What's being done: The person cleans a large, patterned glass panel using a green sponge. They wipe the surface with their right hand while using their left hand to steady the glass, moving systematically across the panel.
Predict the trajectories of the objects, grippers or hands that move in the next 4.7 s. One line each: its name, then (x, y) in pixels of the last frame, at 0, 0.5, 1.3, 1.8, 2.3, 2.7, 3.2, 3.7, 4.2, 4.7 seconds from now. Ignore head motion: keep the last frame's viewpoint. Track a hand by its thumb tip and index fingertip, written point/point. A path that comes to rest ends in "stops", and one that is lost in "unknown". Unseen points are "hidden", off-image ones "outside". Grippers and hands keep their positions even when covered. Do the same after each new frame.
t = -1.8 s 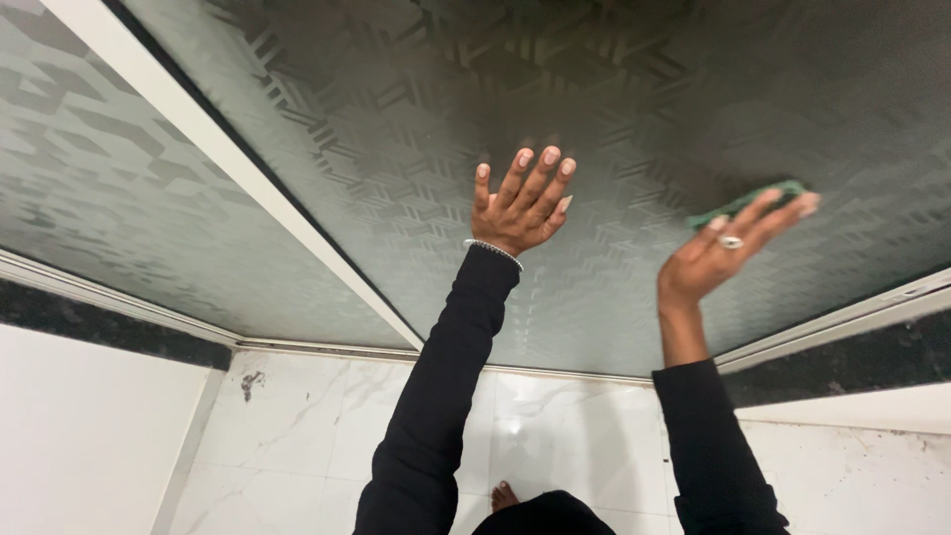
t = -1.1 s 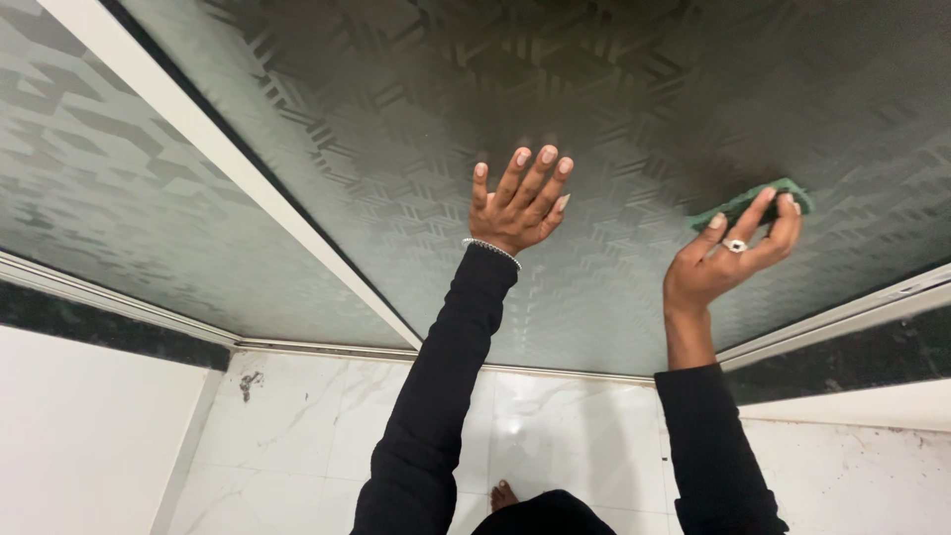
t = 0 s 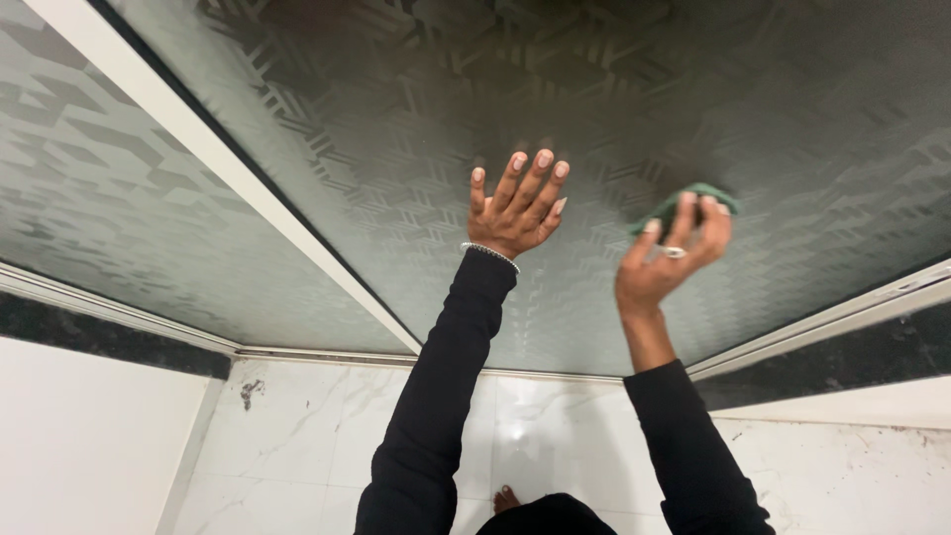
green sponge: (685, 208) (703, 198) (664, 195) (607, 204) (667, 211) (614, 196) (613, 207) (561, 195) (549, 195) (445, 211)
left hand: (560, 199)/(564, 160) (560, 197)/(564, 161) (560, 198)/(562, 159) (567, 202)/(563, 160) (569, 202)/(565, 160) (569, 202)/(563, 161) (577, 207)/(566, 162) (577, 232)/(576, 209) (552, 196)/(514, 196) (465, 210)/(418, 207)
right hand: (657, 222)/(688, 194) (673, 212)/(704, 184) (635, 210)/(656, 183) (582, 221)/(584, 196) (642, 220)/(675, 198) (591, 213)/(600, 189) (597, 223)/(621, 196) (588, 229)/(581, 192) (809, 159)/(829, 134) (861, 148)/(941, 115)

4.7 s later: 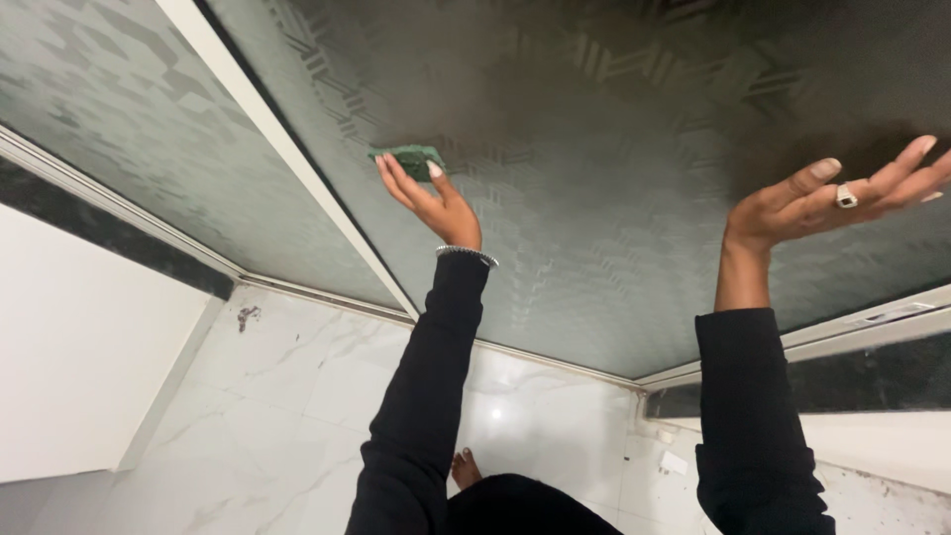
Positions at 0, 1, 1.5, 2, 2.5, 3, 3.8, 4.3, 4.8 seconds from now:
green sponge: (410, 160) (466, 160) (448, 115) (541, 185) (543, 190) (563, 156) (607, 158) (593, 213) (641, 173)
left hand: (430, 163)/(384, 152) (476, 170)/(429, 145) (461, 128)/(414, 92) (561, 198)/(540, 165) (561, 204)/(539, 172) (586, 176)/(565, 137) (626, 176)/(624, 140) (602, 223)/(617, 201) (646, 197)/(661, 162)
right hand: (836, 171)/(921, 149) (844, 188)/(913, 187) (838, 179)/(917, 164) (841, 181)/(931, 165) (840, 177)/(933, 157) (831, 176)/(922, 156) stops

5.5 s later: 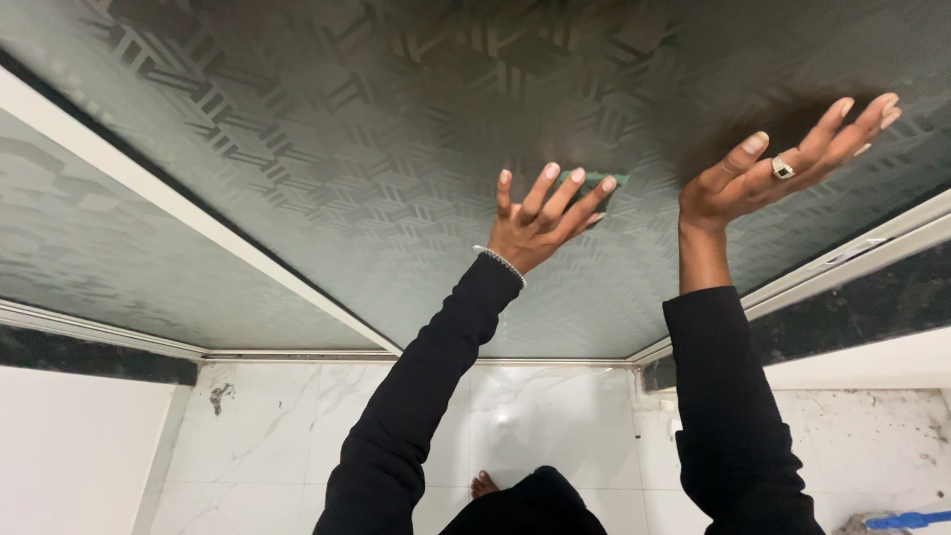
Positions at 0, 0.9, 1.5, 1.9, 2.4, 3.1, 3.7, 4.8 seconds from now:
green sponge: (591, 195) (700, 156) (832, 152) (820, 168) (874, 165) (838, 163) (803, 167) (819, 172)
left hand: (603, 213)/(612, 183) (680, 176)/(714, 140) (580, 177)/(597, 135) (574, 177)/(583, 131) stops
right hand: (763, 139)/(842, 108) (663, 198)/(683, 162) (753, 173)/(842, 152) (743, 185)/(828, 163) (790, 182)/(892, 160) (752, 193)/(850, 164) (718, 196)/(810, 157) (734, 195)/(826, 163)

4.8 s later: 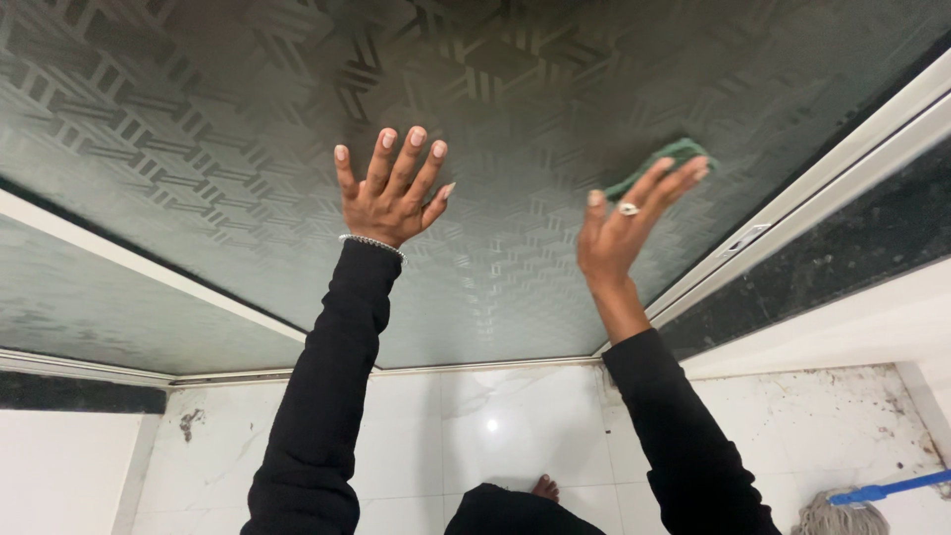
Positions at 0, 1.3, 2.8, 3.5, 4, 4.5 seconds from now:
green sponge: (661, 168) (701, 103) (800, 4) (849, 11) (811, 2) (780, 26)
right hand: (595, 194)/(665, 160) (662, 139)/(688, 92) (748, 54)/outside (793, 43)/outside (759, 36)/outside (727, 61)/(751, 18)

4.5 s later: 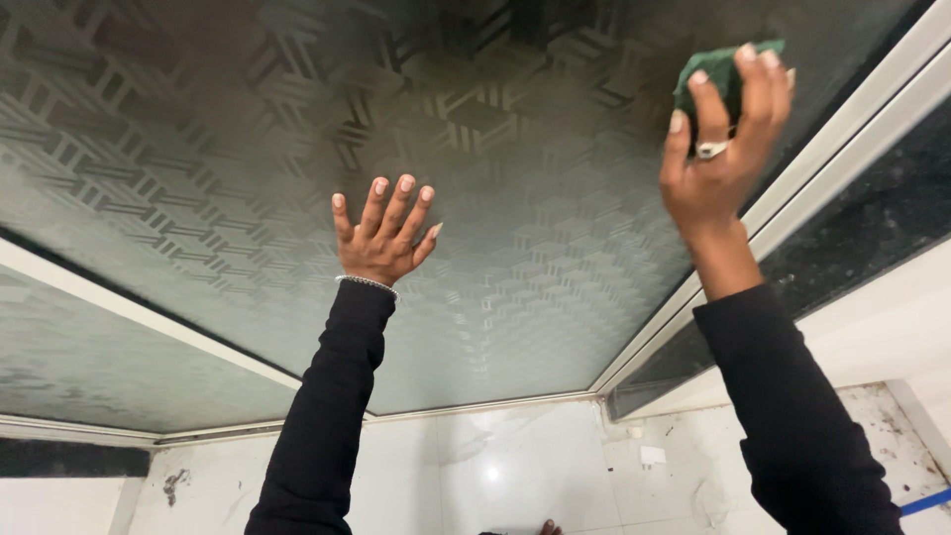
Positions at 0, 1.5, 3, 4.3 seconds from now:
green sponge: (724, 85) (669, 66) (630, 85) (597, 40)
right hand: (682, 114)/(698, 79) (640, 106)/(645, 68) (603, 120)/(587, 87) (586, 82)/(559, 37)

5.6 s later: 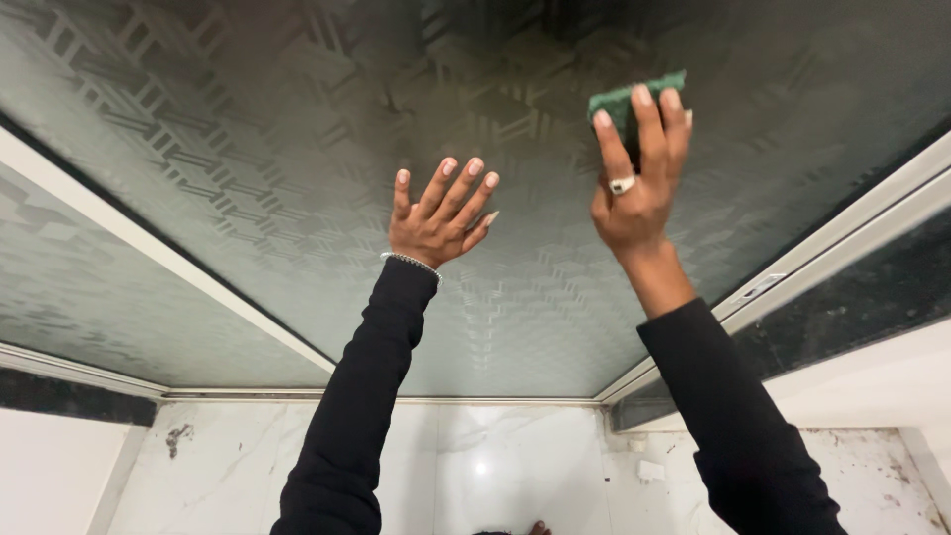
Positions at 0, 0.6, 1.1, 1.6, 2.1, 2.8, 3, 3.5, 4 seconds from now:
green sponge: (635, 113) (493, 152) (484, 161) (491, 170) (478, 127) (474, 48) (479, 51) (338, 100) (407, 138)
left hand: (494, 209)/(494, 172) (496, 211)/(494, 185) (502, 222)/(489, 168) (506, 220)/(495, 178) (484, 149)/(496, 114) (502, 90)/(513, 24) (522, 99)/(514, 34) (415, 128)/(330, 72) (474, 177)/(421, 121)
right hand: (615, 155)/(593, 118) (516, 197)/(490, 161) (623, 113)/(606, 78) (626, 60)/outside (639, 59)/outside (675, 69)/(700, 5) (676, 72)/(701, 6) (688, 67)/(711, 2) (703, 57)/outside

